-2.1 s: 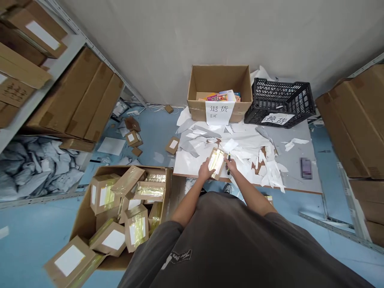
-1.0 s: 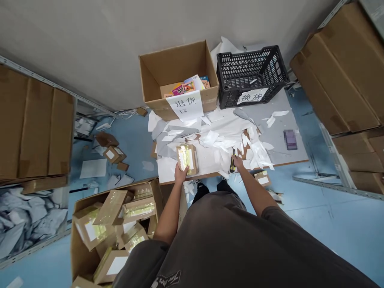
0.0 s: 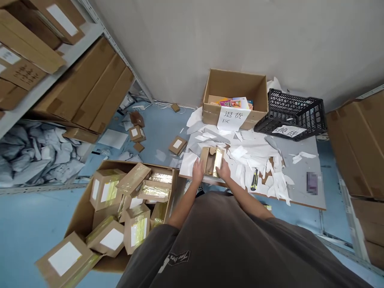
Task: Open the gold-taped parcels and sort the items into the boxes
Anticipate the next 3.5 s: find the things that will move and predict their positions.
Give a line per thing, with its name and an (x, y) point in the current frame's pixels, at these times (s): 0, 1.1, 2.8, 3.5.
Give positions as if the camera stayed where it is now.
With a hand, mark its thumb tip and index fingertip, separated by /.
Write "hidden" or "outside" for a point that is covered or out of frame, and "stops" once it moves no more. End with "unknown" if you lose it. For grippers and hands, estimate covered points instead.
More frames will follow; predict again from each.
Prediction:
translucent plastic wrapping bag: hidden (219, 162) (216, 160) (236, 167)
left hand: (204, 167)/(203, 159) (216, 178)/(213, 168) (213, 178)/(211, 175) (200, 175)/(199, 171)
right hand: (216, 168)/(222, 158) (225, 169)/(226, 172) (216, 165)/(219, 161) (240, 168)/(242, 165)

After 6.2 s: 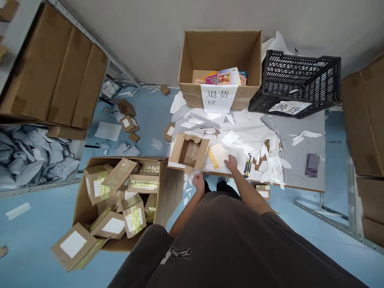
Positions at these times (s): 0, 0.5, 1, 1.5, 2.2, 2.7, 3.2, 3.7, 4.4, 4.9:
flat yellow and white product box: (218, 155) (221, 155) (226, 146) (226, 142) (224, 141) (231, 136) (234, 107) (237, 71) (234, 74) (234, 74)
right hand: (226, 161)/(228, 156) (226, 162)/(227, 161) (238, 164)/(238, 154) (233, 167)/(232, 154) (238, 166)/(239, 152) (253, 161)/(253, 148) (256, 117)/(256, 107) (252, 63)/(255, 61) (242, 129)/(243, 122) (230, 167)/(231, 158)

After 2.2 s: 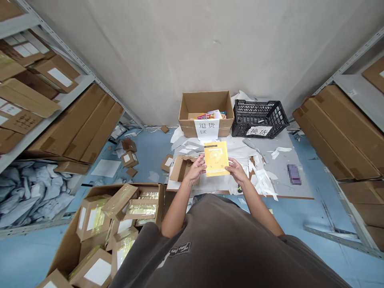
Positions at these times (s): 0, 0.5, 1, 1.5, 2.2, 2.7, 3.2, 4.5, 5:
small gold-taped cardboard parcel: (182, 170) (182, 170) (182, 170) (182, 170) (182, 170) (182, 170) (182, 170) (187, 173) (205, 169)
flat yellow and white product box: (216, 158) (221, 154) (220, 133) (218, 111) stops
translucent plastic wrapping bag: (215, 183) (215, 183) (215, 183) (215, 183) (215, 183) (218, 180) (219, 176) (189, 173) (206, 170)
left hand: (208, 166)/(206, 154) (218, 162)/(214, 149) (215, 133)/(213, 126) (209, 104)/(205, 101) (211, 144)/(209, 141) (212, 182)/(208, 174) (217, 174)/(218, 174) (183, 185)/(184, 184) (201, 185)/(203, 185)
right hand: (225, 167)/(226, 159) (235, 162)/(235, 154) (231, 133)/(231, 128) (224, 105)/(227, 104) (227, 145)/(227, 141) (226, 184)/(226, 176) (221, 173)/(223, 175) (194, 183)/(194, 176) (213, 187)/(211, 184)

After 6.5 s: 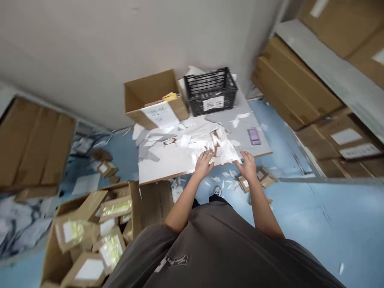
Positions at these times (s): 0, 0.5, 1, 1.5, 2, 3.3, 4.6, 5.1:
gold-taped cardboard parcel with white label: (112, 250) (112, 250) (112, 250) (109, 253) (111, 253) (158, 165) (168, 153) (167, 157)
left hand: (213, 163)/(215, 154) (133, 212)/(125, 205) (103, 268)/(85, 271) (130, 246)/(114, 251) (124, 252)/(111, 252) (151, 177)/(150, 161) (165, 168)/(164, 157) (165, 156)/(159, 147)
right hand: (237, 161)/(239, 152) (145, 197)/(137, 188) (99, 248)/(81, 246) (123, 242)/(106, 253) (123, 238)/(105, 252) (171, 167)/(158, 155) (174, 165)/(175, 156) (172, 148)/(174, 143)

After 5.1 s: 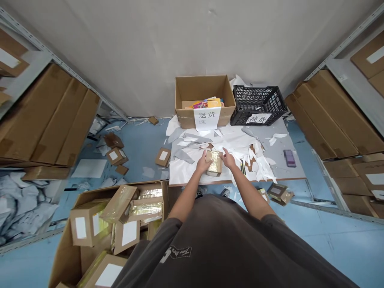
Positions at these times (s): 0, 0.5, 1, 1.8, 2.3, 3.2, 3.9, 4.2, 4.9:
black and yellow utility knife: (243, 168) (243, 168) (243, 168) (243, 168) (243, 168) (242, 169) (250, 158) (225, 148) (214, 155)
gold-taped cardboard parcel with white label: (214, 162) (214, 159) (214, 158) (214, 150) (215, 156) (212, 156) stops
left hand: (212, 160)/(205, 150) (210, 164)/(209, 155) (208, 171)/(207, 158) (208, 161)/(209, 150) (209, 156)/(206, 147) (214, 168)/(204, 150) stops
right hand: (221, 154)/(222, 149) (221, 165)/(220, 157) (221, 169)/(220, 158) (221, 158)/(220, 148) (219, 151)/(220, 142) (242, 169)/(245, 166) (248, 160)/(251, 158) (225, 152)/(225, 145) (213, 163)/(213, 153)

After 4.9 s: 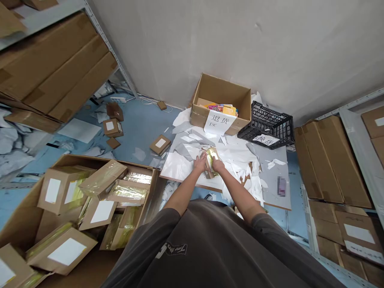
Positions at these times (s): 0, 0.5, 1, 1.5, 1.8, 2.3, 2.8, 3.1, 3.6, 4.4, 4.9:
black and yellow utility knife: (214, 161) (221, 175) (227, 170) (227, 164) (227, 175) (228, 177) (227, 180) (226, 183) (228, 180) (229, 179) hidden
left hand: (210, 172)/(208, 154) (210, 171)/(207, 153) (212, 171)/(206, 156) (212, 175)/(215, 169) (213, 179)/(215, 168) (213, 179)/(215, 166) (212, 179)/(216, 167) (215, 179)/(216, 168) (214, 171)/(216, 159) (214, 171)/(215, 162) (215, 170)/(212, 160)
right hand: (210, 168)/(213, 158) (221, 184)/(219, 178) (220, 170)/(227, 165) (221, 166)/(226, 162) (226, 174)/(224, 178) (227, 176)/(227, 179) (228, 178)/(227, 185) (227, 181)/(227, 188) (229, 182)/(227, 182) (225, 180)/(228, 180) unknown

